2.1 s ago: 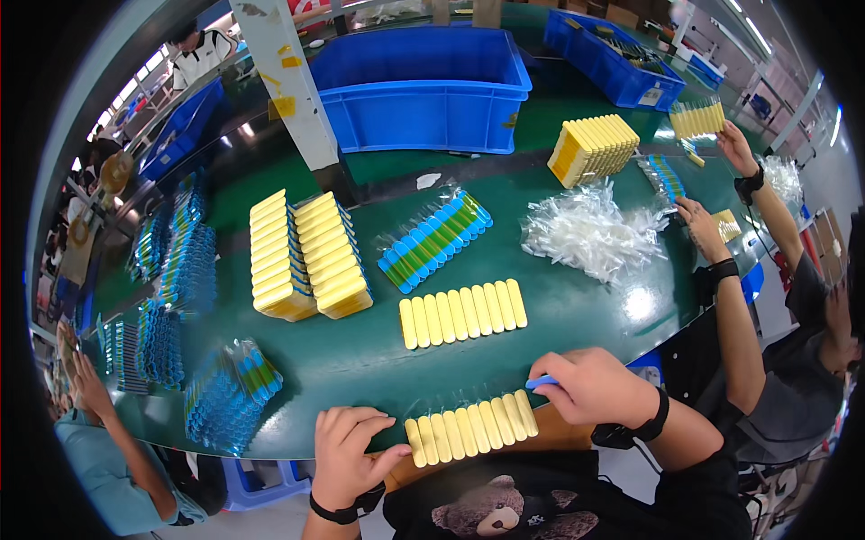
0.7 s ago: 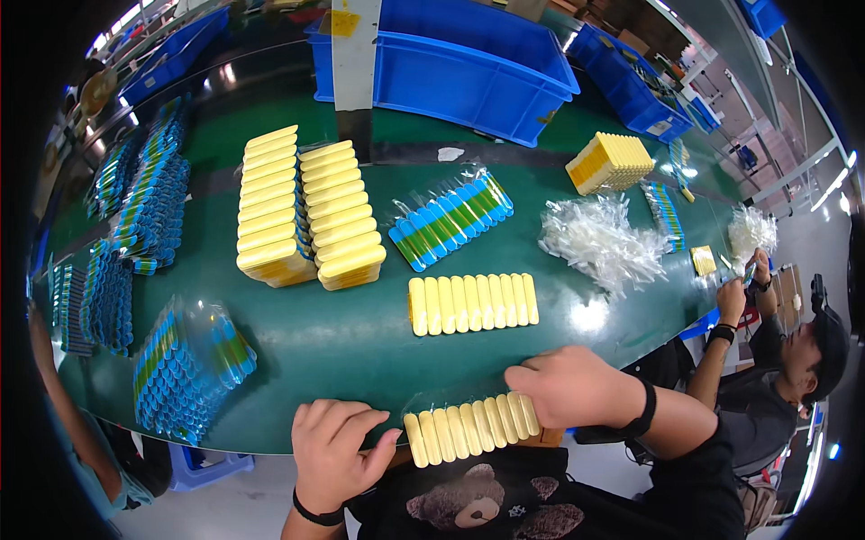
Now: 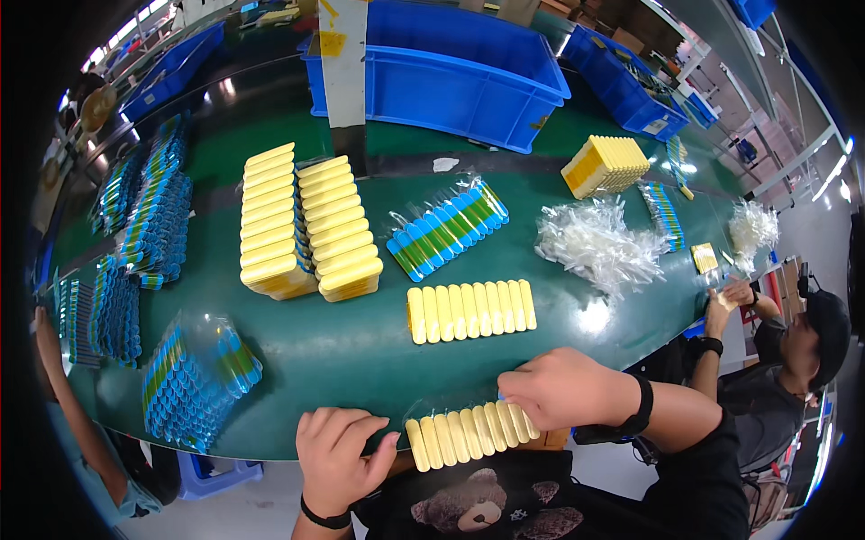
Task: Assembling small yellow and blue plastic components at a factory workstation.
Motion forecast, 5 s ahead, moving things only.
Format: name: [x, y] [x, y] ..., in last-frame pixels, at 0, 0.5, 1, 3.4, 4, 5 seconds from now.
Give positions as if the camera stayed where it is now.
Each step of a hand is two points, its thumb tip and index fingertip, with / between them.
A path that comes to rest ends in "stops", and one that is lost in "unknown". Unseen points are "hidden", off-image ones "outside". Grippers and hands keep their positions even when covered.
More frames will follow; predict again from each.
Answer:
left hand: [391, 437]/[379, 426] [387, 437]/[376, 427] [396, 436]/[383, 428] [391, 438]/[382, 436] [415, 461]/[409, 449] [416, 461]/[412, 448]
right hand: [514, 403]/[515, 395] [509, 408]/[501, 400] [497, 408]/[500, 402] [479, 421]/[473, 410] [474, 425]/[461, 407] [479, 422]/[468, 408]

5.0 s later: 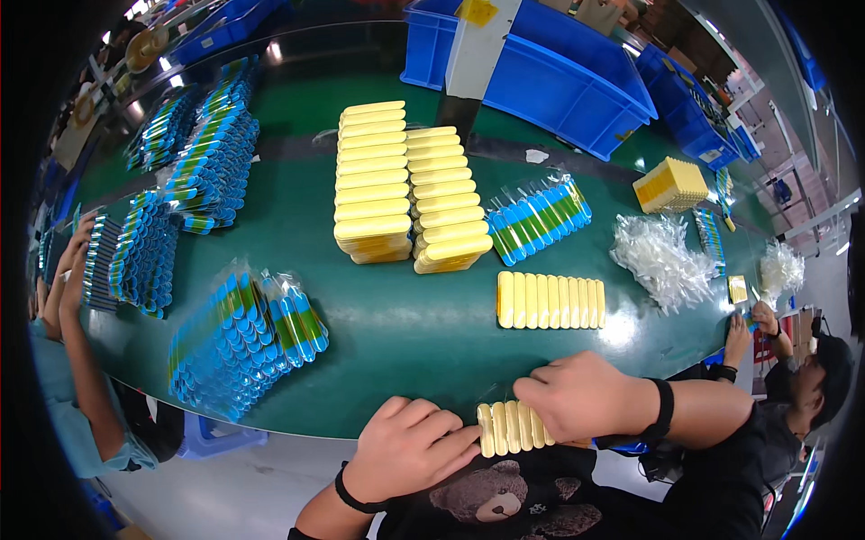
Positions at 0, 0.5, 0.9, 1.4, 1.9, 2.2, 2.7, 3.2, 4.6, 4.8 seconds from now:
yellow and blue plastic strip: [527, 425] [519, 436] [533, 423] [531, 424] [510, 439] [508, 441] [530, 422] [528, 423] [505, 434] [500, 438]
left hand: [474, 447]/[476, 433] [467, 440]/[470, 428] [464, 435]/[470, 414] [463, 435]/[469, 414] [471, 454]/[476, 441] [479, 459]/[477, 432] [460, 440]/[471, 415] [460, 434]/[458, 415] [470, 458]/[480, 450] [473, 458]/[485, 450]
right hand: [539, 413]/[533, 398] [511, 416]/[502, 400] [601, 395]/[602, 389] [593, 398]/[598, 389] [500, 422]/[493, 402] [504, 422]/[496, 402] [603, 399]/[610, 393] [591, 402]/[594, 395] [516, 418]/[516, 404] [503, 421]/[499, 406]

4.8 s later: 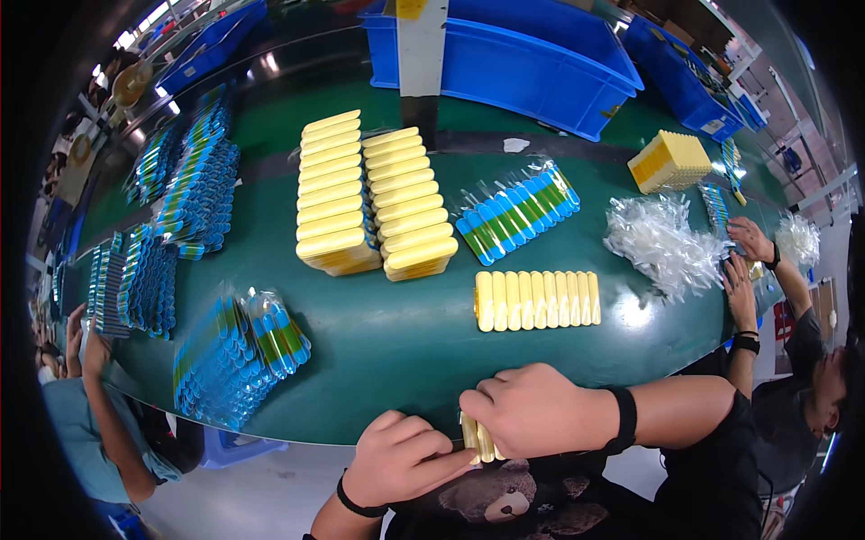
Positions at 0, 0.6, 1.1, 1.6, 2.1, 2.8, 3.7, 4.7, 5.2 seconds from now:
yellow and blue plastic strip: [488, 443] [493, 440] [505, 445] [514, 431] [511, 423] [516, 413] [508, 360] [508, 406] [503, 416]
small blue scraper tool: hidden hidden hidden hidden [608, 368] [634, 353] stops
left hand: [461, 463]/[471, 456] [467, 464]/[472, 457] [463, 465]/[473, 456] [457, 452]/[462, 439] [446, 432]/[443, 419] [489, 435]/[501, 401] [497, 369]/[499, 352] [496, 418]/[501, 390] [473, 434]/[498, 407]
right hand: [492, 425]/[486, 410] [496, 421]/[484, 401] [497, 422]/[482, 402] [554, 414]/[546, 398] [606, 373]/[609, 368] [544, 426]/[543, 411] [520, 366]/[523, 356] [520, 412]/[520, 387] [538, 435]/[529, 406]

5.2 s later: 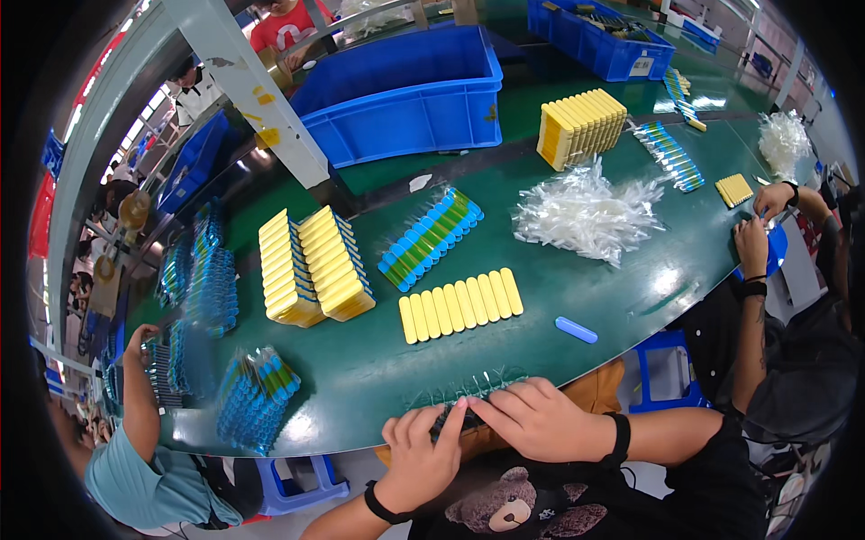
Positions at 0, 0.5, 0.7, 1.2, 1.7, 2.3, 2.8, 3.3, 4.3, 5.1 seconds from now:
yellow and blue plastic strip: [466, 414] [474, 412] [471, 411] [480, 426] [473, 375] [464, 310] [464, 319] [463, 308] stops
clear plastic film scrap: [466, 387] [466, 387] [466, 387] [466, 387] [466, 387] [466, 387] [466, 387] [466, 387] [496, 379] [569, 233]
left hand: [454, 437]/[456, 406] [426, 453]/[430, 442] [419, 447]/[424, 436] [424, 465]/[429, 465] [383, 492]/[393, 489] [407, 326]/[409, 314] [438, 370]/[416, 303] [441, 401]/[423, 340] [398, 412]/[385, 391] [406, 407]/[401, 398]
right hand: [504, 428]/[480, 401] [544, 421]/[530, 414] [547, 420]/[529, 413] [557, 438]/[539, 430] [554, 443]/[549, 429] [516, 293]/[514, 281] [516, 340]/[486, 269] [508, 330]/[489, 266] [426, 403]/[423, 395] [576, 244]/[576, 225]

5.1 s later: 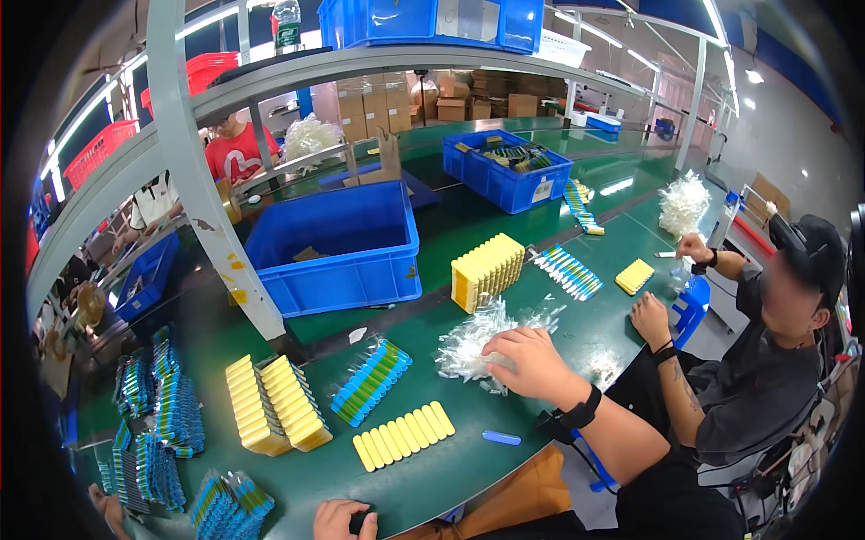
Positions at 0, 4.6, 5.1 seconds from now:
yellow and blue plastic strip: [370, 382] [370, 382] [384, 363]
left hand: [372, 515]/[367, 509] [349, 422]/[337, 390] [380, 390]/[361, 380]
right hand: [490, 370]/[488, 355] [441, 397]/[441, 339] [413, 403]/[398, 398]

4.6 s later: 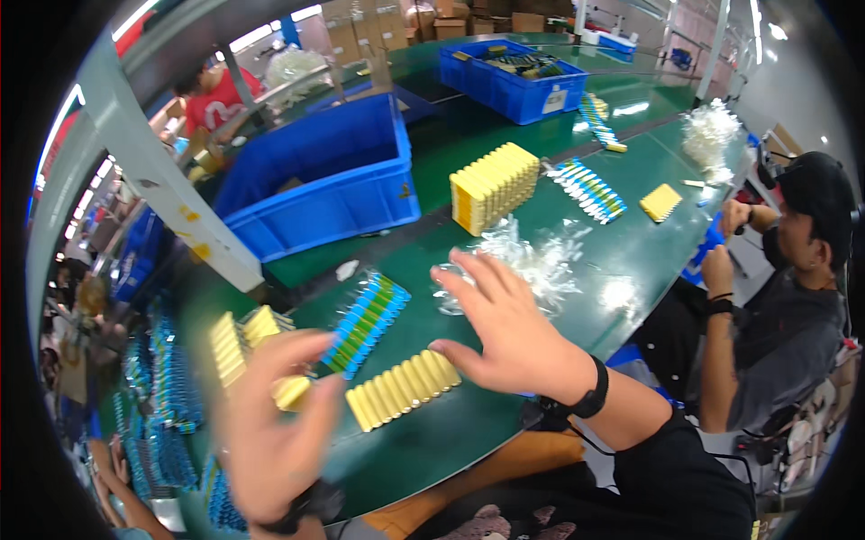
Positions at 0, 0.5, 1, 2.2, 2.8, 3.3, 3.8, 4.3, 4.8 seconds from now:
small blue scraper tool: hidden hidden hidden hidden [521, 387] [509, 383] [484, 422] hidden hidden
yellow and blue plastic strip: [365, 325] [366, 305] [296, 288] [366, 485] [436, 484] [425, 480] [428, 482] [425, 484] [417, 489]
left hand: [310, 405]/[292, 363] [365, 336]/[343, 325] [291, 261]/[289, 278] [342, 487]/[349, 471] [400, 509]/[405, 483] [472, 489]/[455, 453] [411, 510]/[403, 477] [401, 519]/[404, 516] [399, 528]/[391, 515]
right hand: [432, 349]/[430, 276] [402, 351]/[386, 345] [358, 374]/[359, 334] [444, 460]/[404, 467] [501, 459]/[475, 458] [516, 389]/[509, 372] [487, 426]/[478, 419] [473, 441]/[466, 432] [462, 450]/[461, 440]

